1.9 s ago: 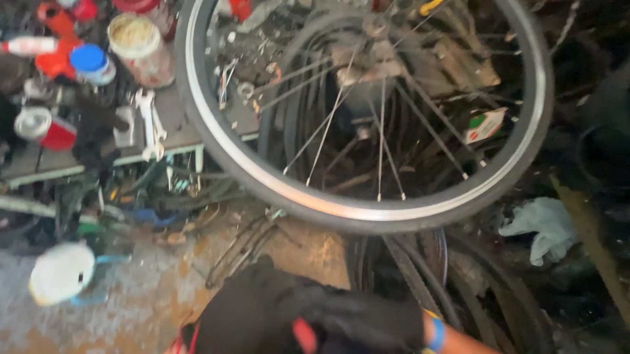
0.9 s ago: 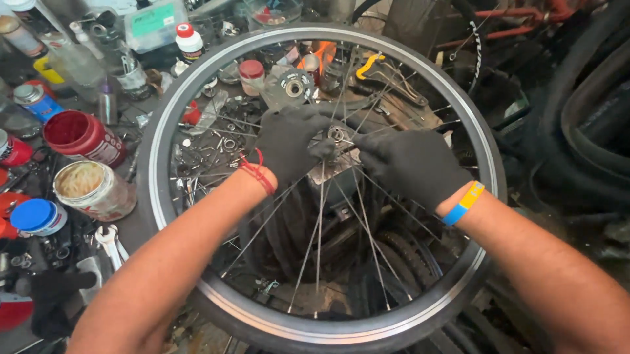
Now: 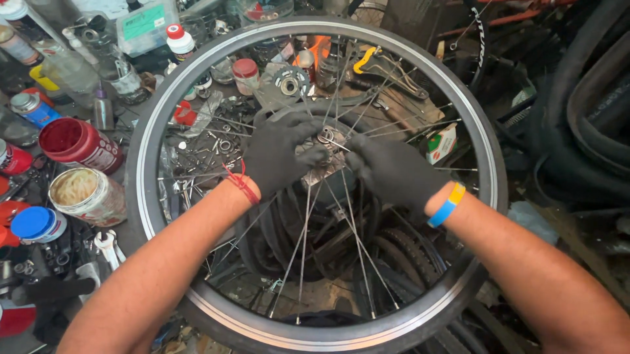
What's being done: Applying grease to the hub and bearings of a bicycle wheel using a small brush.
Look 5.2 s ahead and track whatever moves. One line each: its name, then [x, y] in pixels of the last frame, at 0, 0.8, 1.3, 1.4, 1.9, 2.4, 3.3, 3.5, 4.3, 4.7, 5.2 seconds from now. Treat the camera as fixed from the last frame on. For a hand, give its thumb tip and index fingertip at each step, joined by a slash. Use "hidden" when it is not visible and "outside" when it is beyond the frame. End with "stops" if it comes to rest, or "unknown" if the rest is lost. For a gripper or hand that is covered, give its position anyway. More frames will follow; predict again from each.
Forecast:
red-handled screwdriver: [341, 147] [335, 138] [339, 136] [340, 133] [341, 131] [353, 127] [343, 128] [340, 128] stops
left hand: [326, 154]/[325, 127] [329, 150]/[324, 124] [323, 137]/[333, 125] [323, 134]/[332, 123] [322, 131]/[330, 121] [320, 127]/[327, 120] [322, 129]/[322, 129] [322, 135]/[321, 133] stops
right hand: [348, 160]/[348, 147] [338, 147]/[339, 138] [343, 144]/[347, 136] [344, 143]/[348, 137] [348, 140]/[349, 135] [361, 136]/[358, 132] [338, 142]/[325, 130] [340, 143]/[326, 132] [335, 142]/[323, 132] [328, 139]/[320, 133] [326, 139]/[320, 133]

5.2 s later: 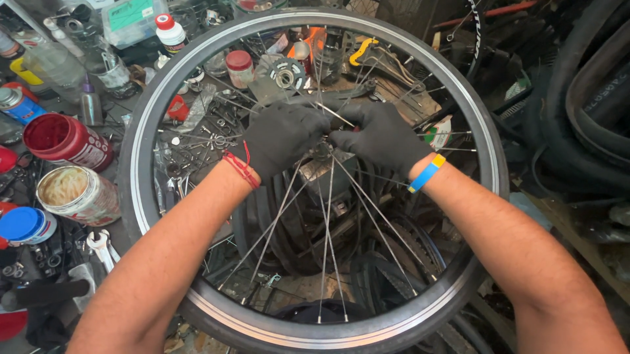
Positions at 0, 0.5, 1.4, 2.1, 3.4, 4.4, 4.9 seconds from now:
red-handled screwdriver: [343, 119] [343, 120] [344, 119] [346, 114] [336, 105] [341, 113] [339, 110]
left hand: [325, 133]/[321, 126] [323, 134]/[324, 128] [324, 134]/[325, 128] [326, 127]/[327, 123] [327, 110]/[325, 101] [305, 115]/[308, 101] [301, 118]/[308, 104]
right hand: [327, 135]/[321, 129] [338, 137]/[327, 132] [334, 134]/[325, 125] [327, 127]/[319, 120] [318, 117]/[321, 108] [327, 133]/[327, 127] [328, 140]/[328, 126]

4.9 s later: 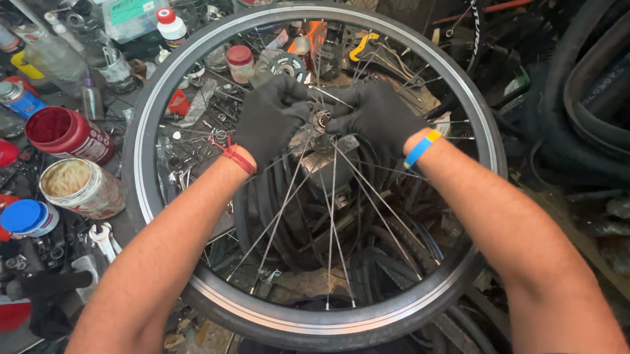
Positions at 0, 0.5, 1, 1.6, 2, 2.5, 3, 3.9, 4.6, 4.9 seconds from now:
red-handled screwdriver: [341, 101] [333, 96] [333, 96] [344, 90] [353, 83] [344, 101] [346, 103] [272, 124] [254, 131] [251, 132]
small metal ring: hidden hidden hidden hidden hidden [327, 101] [333, 104] [241, 122] [222, 130] [219, 131]
left hand: [303, 108]/[310, 94] [304, 105]/[303, 90] [300, 103]/[302, 97] [299, 106]/[301, 101] [299, 103]/[309, 99] [322, 97]/[326, 86] [331, 100]/[335, 84] [239, 112]/[236, 102] [216, 123]/[210, 108] [213, 122]/[206, 107]
right hand: [329, 130]/[330, 117] [333, 136]/[334, 120] [335, 132]/[342, 119] [339, 112]/[335, 117] [338, 104]/[338, 116] [329, 124]/[324, 132] [328, 125]/[321, 126] [332, 130]/[331, 120] stops

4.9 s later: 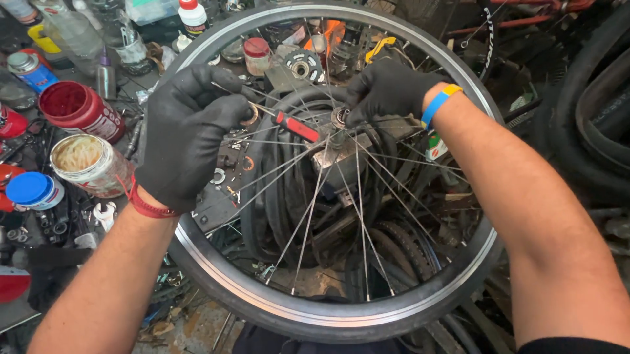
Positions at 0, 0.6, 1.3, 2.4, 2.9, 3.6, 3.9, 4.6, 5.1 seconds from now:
red-handled screwdriver: [281, 117] [283, 114] [311, 107] [310, 103] [315, 104] [314, 102] [318, 102] [362, 91] [215, 247]
small metal ring: [250, 113] [251, 108] [291, 101] [292, 97] [295, 97] [293, 96] [298, 95] [312, 112] [87, 244]
left hand: [244, 105]/[240, 88] [246, 99]/[242, 83] [288, 92]/[287, 77] [288, 87]/[289, 78] [290, 86]/[293, 77] [290, 85]/[289, 66] [299, 85]/[299, 68] [310, 98]/[300, 79] [62, 244]/[61, 218]
right hand: [350, 122]/[354, 115] [352, 125]/[352, 121] [352, 122]/[352, 115] [359, 128]/[347, 121] [361, 124]/[353, 117] [365, 126]/[355, 120] [367, 115]/[359, 112] [365, 108]/[357, 93] [221, 286]/[204, 269]

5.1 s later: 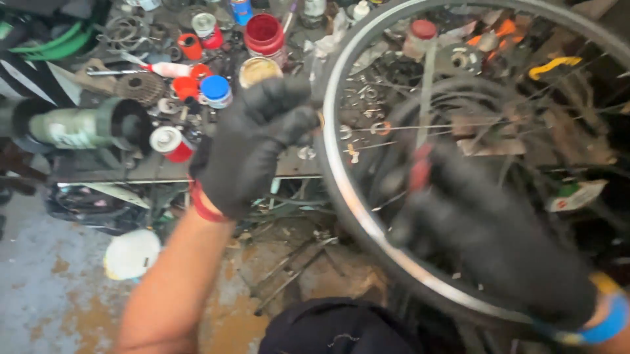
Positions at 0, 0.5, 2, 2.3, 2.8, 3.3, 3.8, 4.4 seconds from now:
red-handled screwdriver: [421, 157] [265, 172] hidden [269, 157] stops
open white grease jar: [260, 73] [260, 73] [260, 73] [273, 81] [259, 69] [298, 230] outside outside
left hand: [310, 111]/[312, 94] [223, 213]/[221, 205] [285, 160]/[290, 146] [270, 108]/[255, 76] [270, 82]/[250, 34] [299, 149]/[308, 168] outside/[485, 334] outside
right hand: [415, 189]/[394, 175] [257, 179]/[268, 181] [307, 250]/[307, 251] [309, 252]/[308, 254] [294, 265]/[291, 263] unknown

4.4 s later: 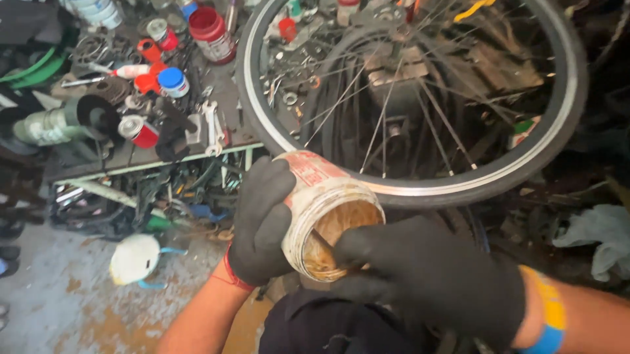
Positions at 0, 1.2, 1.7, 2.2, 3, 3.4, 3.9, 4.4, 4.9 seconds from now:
open white grease jar: [329, 216] [323, 197] [303, 139] [291, 75] [298, 81] [300, 85] stops
thin grease brush: [327, 248] hidden [381, 172] [440, 44] [419, 30] [408, 37] [410, 28] [410, 39] [424, 29]
left hand: [301, 222]/[288, 213] [325, 222]/[305, 192] [327, 161]/[298, 100] [309, 115]/[295, 43] [313, 117]/[297, 48] [312, 122]/[299, 52] [311, 128]/[290, 52] [311, 126]/[290, 55] [313, 126]/[295, 55]
right hand: [333, 297]/[341, 271] [332, 228]/[347, 243] [420, 196]/[393, 191] [456, 89]/[455, 63] [450, 61]/[434, 34] [430, 74]/[420, 52] [425, 57]/[419, 35] [423, 60]/[418, 57] [448, 44]/[432, 48]

